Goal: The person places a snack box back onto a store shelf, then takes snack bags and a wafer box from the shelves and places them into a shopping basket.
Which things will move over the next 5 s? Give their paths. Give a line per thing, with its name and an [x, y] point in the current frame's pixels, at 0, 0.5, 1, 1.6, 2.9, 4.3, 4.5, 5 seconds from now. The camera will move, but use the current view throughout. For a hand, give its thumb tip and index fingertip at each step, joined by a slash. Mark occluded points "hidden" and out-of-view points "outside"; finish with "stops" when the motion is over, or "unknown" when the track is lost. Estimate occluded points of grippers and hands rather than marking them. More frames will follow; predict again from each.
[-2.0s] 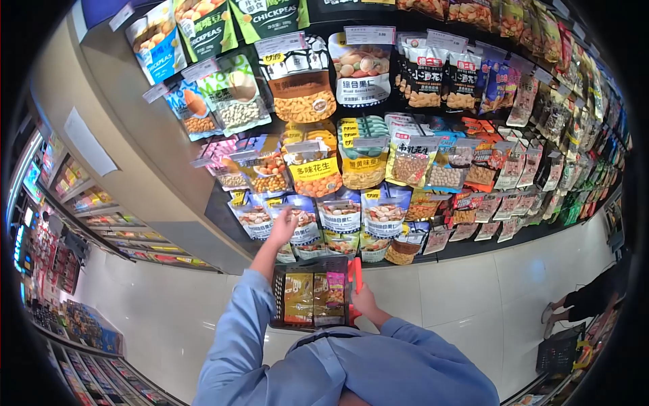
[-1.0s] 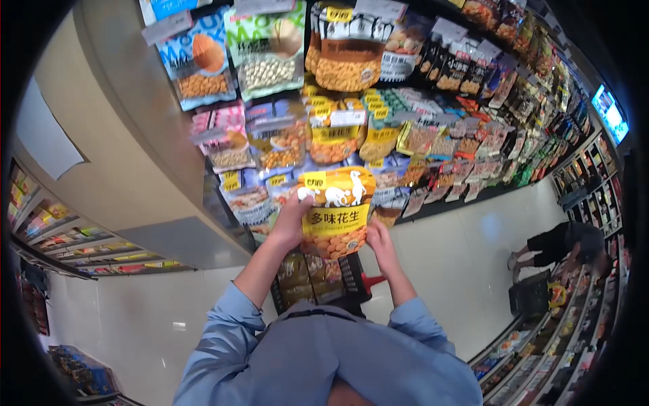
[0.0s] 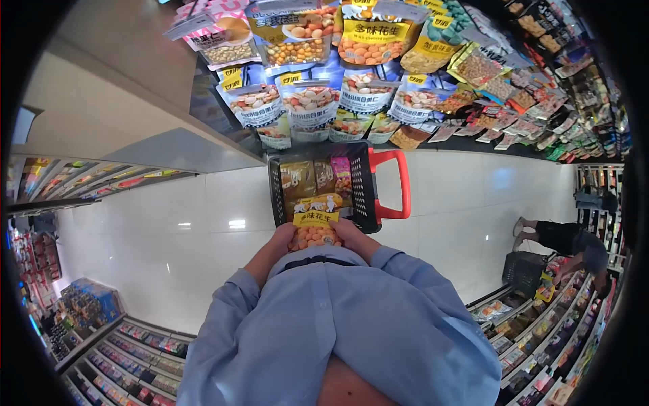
black shopping basket with red handle: [322, 188] [322, 188] [326, 190] [326, 220] stops
yellow peanut bag: [316, 221] [318, 191] [323, 192] [319, 198] stops
green pistachio bag: outside outside outside outside hidden [307, 156] [340, 175] [346, 188]
left hand: [296, 228]/[303, 228] [304, 211]/[303, 210] [295, 227]/[290, 224] outside unknown
right hand: [328, 221]/[325, 221] [350, 199]/[355, 194] [356, 180]/[353, 179] outside unknown

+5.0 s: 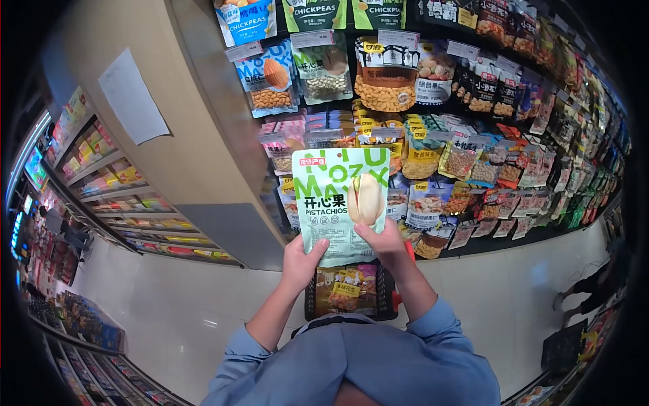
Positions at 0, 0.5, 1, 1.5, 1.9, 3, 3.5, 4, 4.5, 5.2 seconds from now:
black shopping basket with red handle: [349, 291] [349, 291] [349, 291] [349, 291] [349, 291] [349, 291] [349, 291] [349, 291] [352, 274] [346, 279]
green pistachio bag: [342, 206] [338, 226] [351, 215] [346, 229] [350, 252] [341, 239] [344, 290] [353, 283] [325, 296] [325, 296]
left hand: [326, 242]/[327, 232] [323, 255]/[325, 247] [335, 264]/[322, 231] [330, 260]/[329, 250] [333, 267]/[339, 268] [322, 251]/[329, 258] [333, 297]/[334, 297] [337, 300]/[339, 299] [317, 304]/[313, 302] [315, 317]/[312, 312]
right hand: [357, 226]/[354, 214] [356, 241]/[356, 228] [361, 236]/[358, 232] [365, 244]/[359, 237] [363, 259]/[359, 257] [356, 262]/[352, 257] [353, 298]/[352, 295] [360, 293]/[361, 290] [369, 297]/[369, 298] [398, 267]/[404, 262]

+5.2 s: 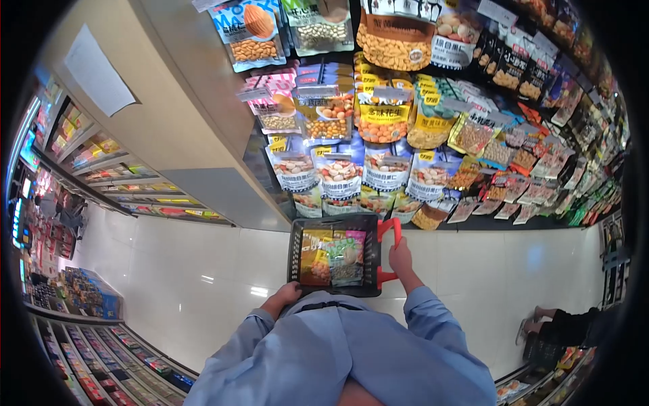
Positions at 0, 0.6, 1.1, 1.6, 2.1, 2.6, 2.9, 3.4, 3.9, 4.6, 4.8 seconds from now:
black shopping basket with red handle: [335, 255] [304, 260] [280, 260] [264, 261] [242, 262] [234, 260] [229, 259] [241, 266] stops
pink cashew bag: [275, 110] [275, 110] [275, 110] [275, 110] [275, 110] [275, 110] [275, 110] [275, 110] [272, 111] [270, 123] [269, 141]
left hand: [300, 291]/[298, 284] [287, 292]/[286, 286] [250, 296]/[250, 290] [213, 309]/[213, 304] [220, 319]/[221, 315] [215, 275]/[214, 258] [227, 270]/[228, 246] [230, 224]/[232, 203] [264, 130]/[257, 115] [250, 120]/[249, 119] [247, 139]/[248, 140]
right hand: [393, 246]/[400, 241] [354, 250]/[363, 243] [328, 255]/[342, 241] [302, 257]/[314, 242] [256, 263]/[267, 251] [232, 265]/[242, 255] [220, 263]/[225, 261] [269, 151]/[278, 143] [278, 117]/[301, 104] [286, 109]/[291, 114] [285, 129]/[289, 133]

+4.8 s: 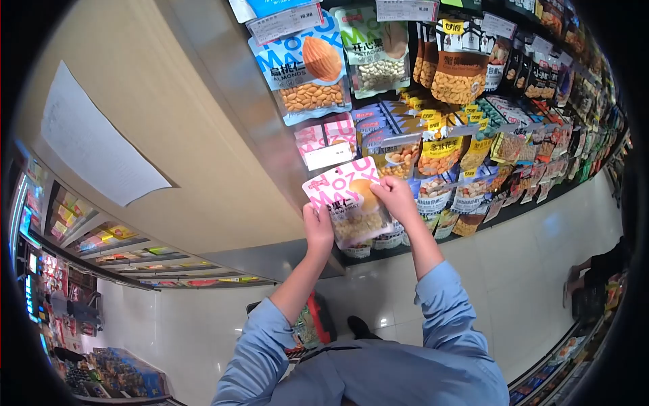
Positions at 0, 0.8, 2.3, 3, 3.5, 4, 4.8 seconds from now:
black shopping basket with red handle: [307, 326] [307, 326] [307, 326] [307, 326] [286, 326] [254, 336] [254, 340]
pink cashew bag: [348, 202] [254, 309] [266, 328] [277, 337] [292, 315] [283, 300] [283, 300]
left hand: [322, 206]/[321, 206] [250, 335]/[253, 325] [275, 364]/[268, 346] [273, 348]/[272, 344] [251, 355]/[249, 347] [236, 355]/[234, 348] [259, 357]/[261, 343]
right hand: [373, 188]/[377, 191] [284, 324]/[286, 305] [269, 346]/[274, 333] [283, 338]/[285, 333] [298, 325]/[304, 325] [281, 342]/[283, 338] [300, 333]/[303, 329]

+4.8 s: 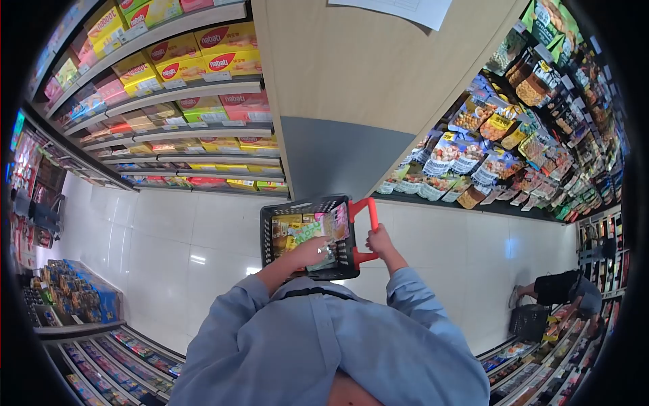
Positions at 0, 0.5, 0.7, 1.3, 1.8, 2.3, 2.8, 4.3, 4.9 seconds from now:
black shopping basket with red handle: [307, 239] [280, 237] [265, 234] [225, 223] [215, 221] [217, 220] [218, 220] [220, 227] [220, 227]
yellow Nabati wafer box: [225, 38] [225, 38] [225, 38] [225, 38] [225, 38] [225, 38] [225, 38] [192, 116] [177, 178]
left hand: [327, 254]/[328, 238] [339, 258]/[345, 232] [327, 261]/[331, 234] [262, 253]/[274, 228] [245, 249]/[255, 223] [245, 248]/[253, 222] [216, 206]/[225, 184] [154, 128]/[159, 104] [151, 180]/[160, 173]
right hand: [370, 232]/[372, 229] [324, 243]/[322, 237] [309, 244]/[307, 236] [262, 245]/[263, 230] [254, 240]/[254, 231] [240, 236]/[238, 224] [238, 225]/[251, 229] [210, 131]/[227, 114] [190, 189]/[203, 173]

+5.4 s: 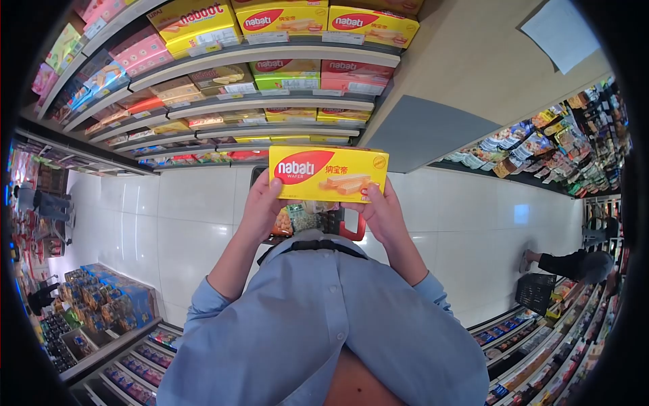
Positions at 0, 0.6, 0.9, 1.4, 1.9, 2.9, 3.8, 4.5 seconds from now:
yellow Nabati wafer box: [328, 175] [352, 197] [344, 194] [372, 196] [315, 207] [318, 225] [331, 214] hidden
left hand: [279, 178]/[290, 166] [308, 179]/[320, 172] [303, 181]/[310, 175] [337, 192]/[341, 180] [314, 212]/[306, 197] [314, 242]/[317, 230] [318, 241]/[318, 233] [359, 238]/[374, 220]
right hand: [370, 183]/[364, 167] [354, 188]/[318, 197] [403, 187]/[373, 181] [417, 192]/[394, 186] [332, 210]/[328, 209] [313, 233]/[318, 233] [326, 238]/[327, 233] [348, 229]/[348, 215]

